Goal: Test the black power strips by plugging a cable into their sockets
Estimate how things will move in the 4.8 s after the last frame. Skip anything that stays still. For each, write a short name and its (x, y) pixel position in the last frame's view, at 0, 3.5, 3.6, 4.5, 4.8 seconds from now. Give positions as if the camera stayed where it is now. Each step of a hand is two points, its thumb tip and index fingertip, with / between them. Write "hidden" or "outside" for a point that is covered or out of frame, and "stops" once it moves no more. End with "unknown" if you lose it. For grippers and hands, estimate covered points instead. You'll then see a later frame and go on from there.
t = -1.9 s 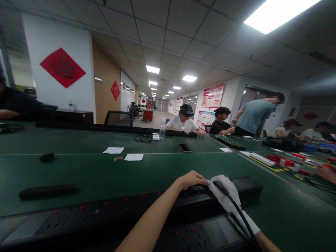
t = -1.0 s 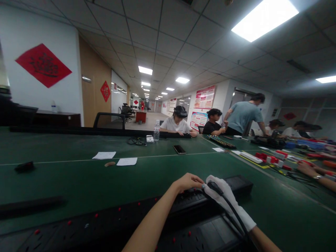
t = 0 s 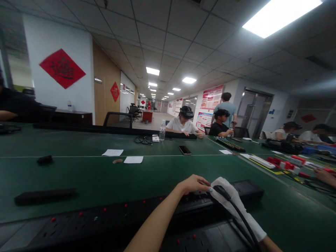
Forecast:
black power cable with plug: (222, 191) (210, 195) (209, 194) (205, 191) (205, 190)
left hand: (212, 192)/(212, 186) (207, 185)/(205, 184) (207, 185)/(206, 186) (197, 196)/(199, 189) (197, 196)/(200, 190)
right hand: (214, 188)/(215, 190) (205, 199)/(202, 187) unknown

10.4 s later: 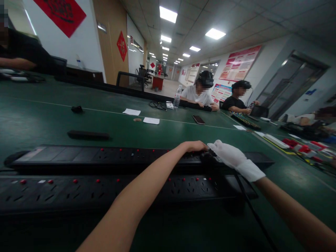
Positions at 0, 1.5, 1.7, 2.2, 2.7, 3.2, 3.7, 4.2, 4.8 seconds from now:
left hand: (209, 151)/(211, 154) (203, 151)/(202, 155) (204, 153)/(202, 155) (205, 153)/(203, 155) (208, 153)/(203, 156) (207, 153)/(203, 156) (208, 153)/(203, 156) (209, 154)/(203, 156) (208, 153)/(200, 156)
right hand: (216, 149)/(214, 148) (207, 151)/(211, 151) (207, 154)/(210, 151) stops

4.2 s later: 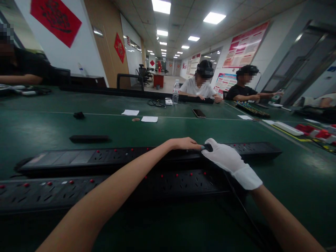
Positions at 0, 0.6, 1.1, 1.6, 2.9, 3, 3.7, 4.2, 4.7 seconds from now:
black power cable with plug: (208, 148) (208, 148) (208, 147) (208, 147) (207, 146) (207, 146) (208, 147) (207, 150) (195, 152)
left hand: (204, 147)/(200, 150) (203, 147)/(197, 150) (204, 147)/(197, 150) (204, 146)/(197, 150) (202, 146)/(197, 150) (202, 146)/(197, 150) (203, 146)/(197, 150) (197, 142)/(196, 148) (189, 145)/(191, 147)
right hand: (203, 149)/(208, 146) (203, 148)/(207, 145) (203, 148)/(208, 145) (203, 147)/(208, 145) (204, 146)/(207, 146) (204, 146)/(207, 146) (204, 149)/(208, 145) (203, 147)/(205, 147) (193, 141)/(197, 143)

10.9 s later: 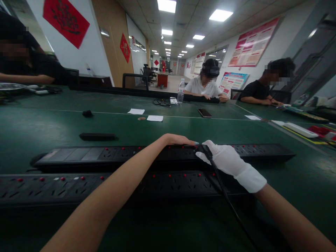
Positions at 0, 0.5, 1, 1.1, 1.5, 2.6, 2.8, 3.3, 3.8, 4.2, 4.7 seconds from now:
black power cable with plug: (206, 150) (206, 150) (206, 150) (206, 151) (206, 151) (206, 151) (206, 151) (222, 141) (193, 144) (191, 152) (192, 150)
left hand: (198, 145)/(197, 150) (198, 145)/(197, 149) (198, 146)/(196, 150) (198, 146)/(197, 150) (198, 146)/(197, 151) (197, 147)/(197, 151) (198, 147)/(197, 151) (189, 147)/(190, 152) (183, 146)/(183, 148) stops
right hand: (200, 154)/(206, 149) (199, 154)/(209, 150) (200, 154)/(209, 150) (200, 154)/(209, 150) (200, 154)/(209, 150) (200, 154)/(209, 149) (199, 155)/(208, 150) (209, 137)/(209, 142) (180, 141)/(186, 146) (183, 149)/(186, 148) (183, 151)/(191, 148)

